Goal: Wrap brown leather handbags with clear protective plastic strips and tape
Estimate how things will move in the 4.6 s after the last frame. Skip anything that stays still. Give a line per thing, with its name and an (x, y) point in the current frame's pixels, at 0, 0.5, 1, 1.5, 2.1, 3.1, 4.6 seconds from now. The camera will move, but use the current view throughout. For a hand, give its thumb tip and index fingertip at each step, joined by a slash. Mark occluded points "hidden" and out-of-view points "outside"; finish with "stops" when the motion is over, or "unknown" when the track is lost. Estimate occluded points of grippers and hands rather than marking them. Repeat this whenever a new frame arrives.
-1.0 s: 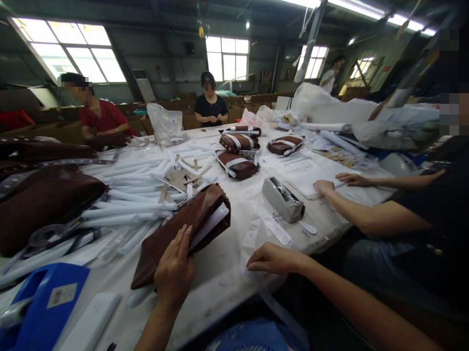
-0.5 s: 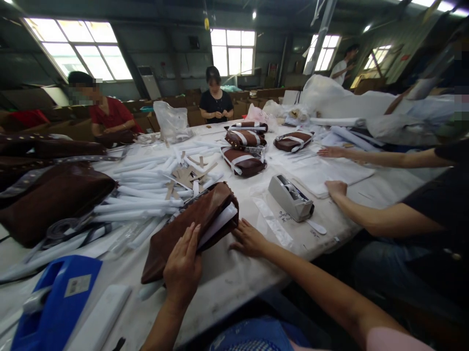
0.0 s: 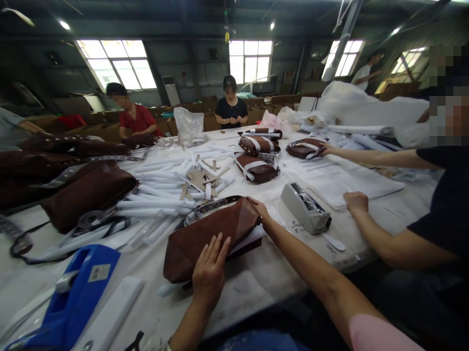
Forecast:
brown leather handbag: (213, 237) (220, 246) stops
clear plastic strip: hidden hidden hidden (251, 213) (248, 230) (256, 244) (253, 248)
left hand: (214, 259)/(229, 239) (231, 264)/(244, 249) (232, 264)/(243, 249) (231, 264)/(243, 250) (234, 263)/(246, 245) (244, 264)/(254, 250) (234, 264)/(251, 248)
right hand: (248, 198)/(246, 195) (236, 210)/(236, 208) (236, 199)/(234, 200) (252, 216)/(247, 216) (264, 261)/(253, 264) (232, 233)/(225, 216) (267, 314)/(277, 327)

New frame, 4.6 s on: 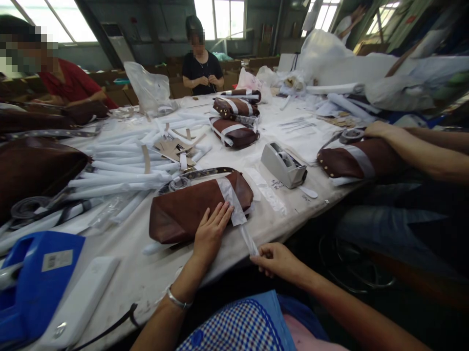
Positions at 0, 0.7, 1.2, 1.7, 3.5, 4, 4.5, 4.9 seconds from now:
brown leather handbag: (199, 207) (197, 200) (195, 192) (192, 184) hidden (198, 205) stops
clear plastic strip: (234, 207) (231, 198) (237, 202) (238, 211) (218, 183) (229, 198) stops
left hand: (216, 224)/(232, 207) (207, 219)/(227, 194) (200, 204)/(217, 178) (197, 193)/(207, 168) unknown
right hand: (250, 259)/(259, 267) (253, 241)/(256, 219) (250, 229)/(249, 235) (259, 235)/(247, 236) (209, 189)/(201, 183) (238, 226)/(233, 226) (252, 229)/(241, 227) (259, 251)/(243, 244)

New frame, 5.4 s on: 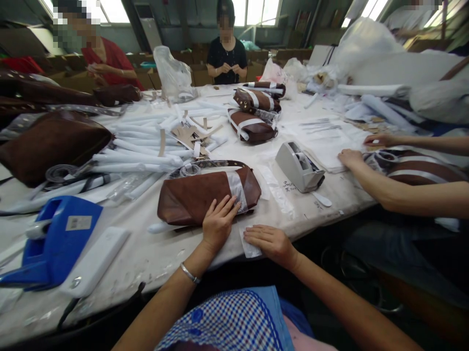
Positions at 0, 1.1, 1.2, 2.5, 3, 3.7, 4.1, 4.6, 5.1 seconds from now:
right hand: (256, 241)/(243, 240) (236, 192)/(232, 187) (237, 193)/(233, 185) (313, 162)/(313, 168) (331, 162)/(328, 163) (336, 185)/(335, 187) (300, 197)/(290, 199) (235, 192)/(238, 191) (235, 159)/(239, 157)

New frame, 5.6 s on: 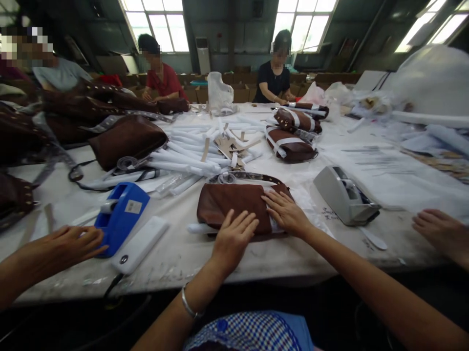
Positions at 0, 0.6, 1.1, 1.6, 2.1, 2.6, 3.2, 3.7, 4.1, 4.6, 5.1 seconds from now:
brown leather handbag: (243, 207) (246, 209) (242, 201) (234, 191) (219, 182) (223, 183) (249, 178) (255, 212) (259, 216) stops
clear plastic strip: (273, 210) (274, 207) (269, 193) (259, 176) (233, 160) (237, 162) (276, 165) (290, 221) (297, 234) stops
clear plastic strip: hidden hidden hidden (306, 200) (311, 197) (275, 250) (283, 283) (266, 286) hidden hidden hidden
left hand: (249, 231)/(258, 221) (215, 236)/(228, 221) (218, 237)/(220, 217) (204, 221)/(205, 201) (202, 209)/(188, 192) (203, 212)/(191, 195) (209, 211)/(212, 197) (229, 230)/(243, 222) (235, 235)/(248, 228) stops
right hand: (268, 210)/(261, 197) (267, 232)/(264, 245) (252, 214)/(246, 211) (279, 216)/(276, 210) (305, 211)/(299, 210) (272, 221)/(279, 206) (240, 211)/(235, 204) (257, 188)/(251, 186) (238, 185)/(239, 183) (236, 184)/(237, 180) (236, 187)/(239, 187)

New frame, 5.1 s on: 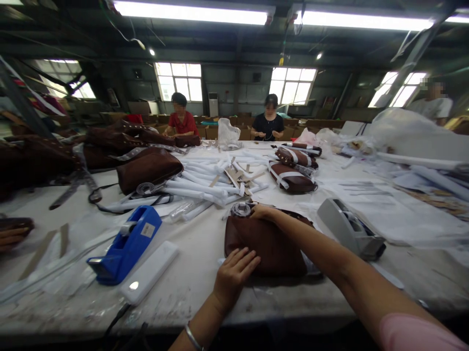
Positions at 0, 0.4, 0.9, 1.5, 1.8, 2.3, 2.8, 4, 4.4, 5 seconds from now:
brown leather handbag: (270, 245) (272, 246) (274, 249) (274, 248) (273, 248) (272, 248) (271, 248) (280, 247) stops
clear plastic strip: (309, 263) (310, 259) (312, 259) (311, 259) (311, 260) (312, 265) (311, 265) (310, 252) stops
clear plastic strip: hidden (246, 208) (253, 209) (247, 208) (249, 208) (254, 212) (251, 207) (250, 241) (251, 249) (254, 252)
left hand: (249, 265)/(260, 258) (249, 266)/(260, 259) (250, 266)/(261, 259) (250, 266)/(261, 259) (250, 266)/(261, 259) (250, 266)/(261, 259) (249, 265)/(261, 258) (243, 266)/(246, 251) (237, 270)/(255, 258) (242, 271)/(256, 258)
right hand: (245, 215)/(247, 215) (249, 213)/(252, 213) (260, 201)/(261, 207) (250, 211)/(250, 210) (264, 195)/(273, 175) (263, 214)/(250, 199) (249, 208)/(245, 202) (256, 265)/(245, 260) (260, 330)/(252, 304) (261, 346)/(252, 340)

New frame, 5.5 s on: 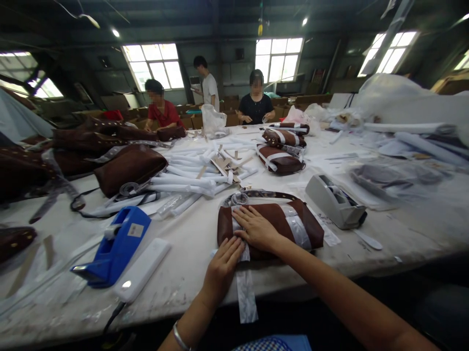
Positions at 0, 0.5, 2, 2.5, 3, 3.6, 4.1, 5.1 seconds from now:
clear plastic strip: (241, 244) (240, 241) (240, 235) (239, 230) (239, 234) (239, 234) (238, 228) (235, 225)
left hand: (234, 255)/(246, 243) (234, 255)/(245, 244) (239, 263)/(244, 246) (236, 256)/(243, 245) (236, 255)/(244, 254) (236, 255)/(244, 254) (234, 258)/(242, 254) (232, 257)/(240, 254)
right hand: (236, 229)/(231, 211) (239, 234)/(230, 220) (251, 269)/(246, 267) (250, 257)/(244, 248) (257, 286)/(243, 274) (252, 294)/(243, 294) (246, 249)/(240, 250) (243, 244)/(237, 244)

